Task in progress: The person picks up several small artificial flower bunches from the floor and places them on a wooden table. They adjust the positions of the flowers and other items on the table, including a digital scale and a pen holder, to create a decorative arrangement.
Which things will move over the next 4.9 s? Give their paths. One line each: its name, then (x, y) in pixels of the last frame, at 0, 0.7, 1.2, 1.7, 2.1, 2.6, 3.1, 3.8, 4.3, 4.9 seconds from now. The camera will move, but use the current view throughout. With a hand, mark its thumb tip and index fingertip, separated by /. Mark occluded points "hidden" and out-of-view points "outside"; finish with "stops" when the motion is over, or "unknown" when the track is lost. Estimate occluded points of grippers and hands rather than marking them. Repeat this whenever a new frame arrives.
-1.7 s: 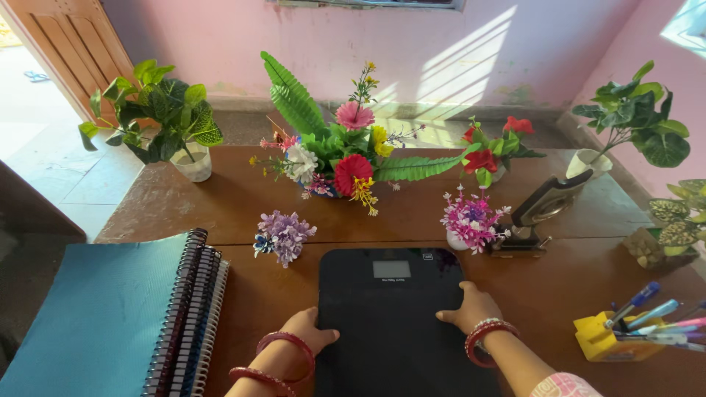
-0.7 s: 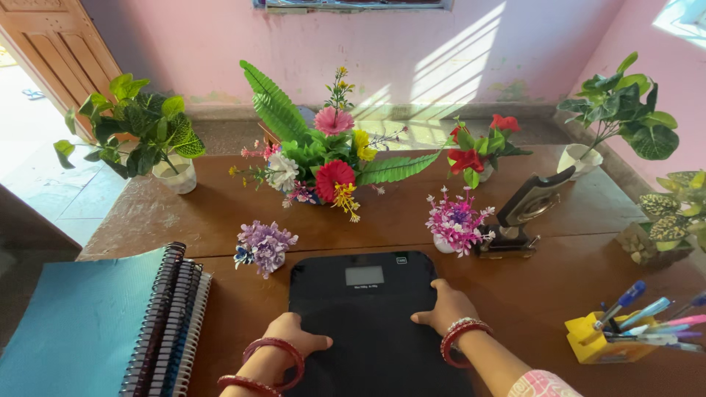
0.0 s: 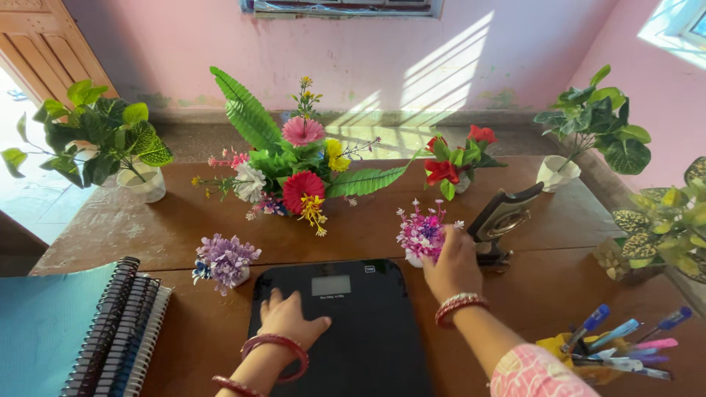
dark shield-shaped trophy: (500, 226) (500, 226) (500, 226) (500, 226) (499, 223) (495, 225) (513, 222) (520, 223) stops
left hand: (327, 324)/(296, 297) (352, 308)/(320, 273) (360, 310)/(328, 272) (368, 303)/(336, 260) (385, 298)/(356, 254) (394, 292)/(366, 247) (395, 289)/(366, 243) (397, 291)/(367, 244) (379, 307)/(346, 260) (278, 349)/(252, 291)
right hand: (420, 259)/(441, 232) (434, 233)/(429, 231) (433, 238)/(431, 236) (461, 206)/(466, 184) (501, 202)/(493, 165) (531, 199)/(507, 186) (551, 201)/(525, 186) (549, 200)/(531, 186) (520, 193)/(530, 143) (391, 272)/(393, 228)

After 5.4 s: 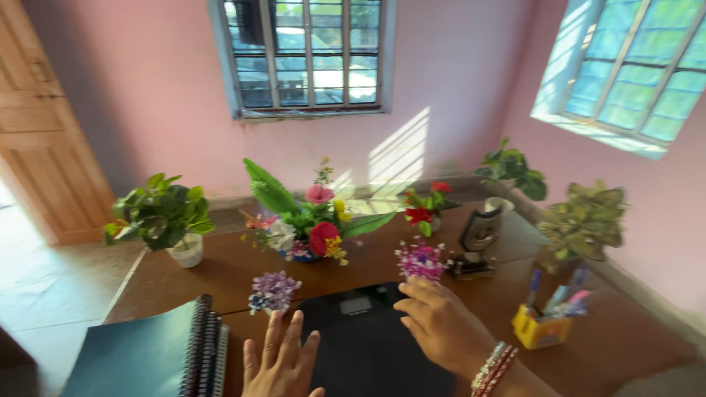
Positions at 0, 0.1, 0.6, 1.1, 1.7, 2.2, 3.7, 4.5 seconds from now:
left hand: (325, 389)/(314, 337) (330, 393)/(318, 342) outside/(353, 356) outside outside outside outside unknown
right hand: (406, 322)/(400, 306) (415, 327)/(408, 313) (535, 340)/(528, 325) outside outside outside outside unknown

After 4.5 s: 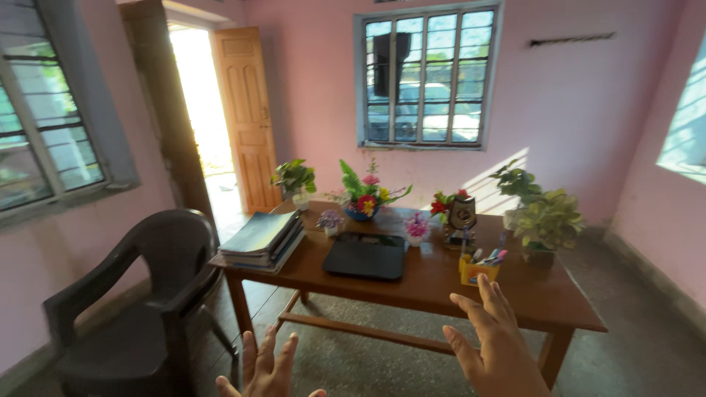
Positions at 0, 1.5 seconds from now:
left hand: (321, 385)/(292, 339) outside
right hand: (447, 329)/(453, 292) outside

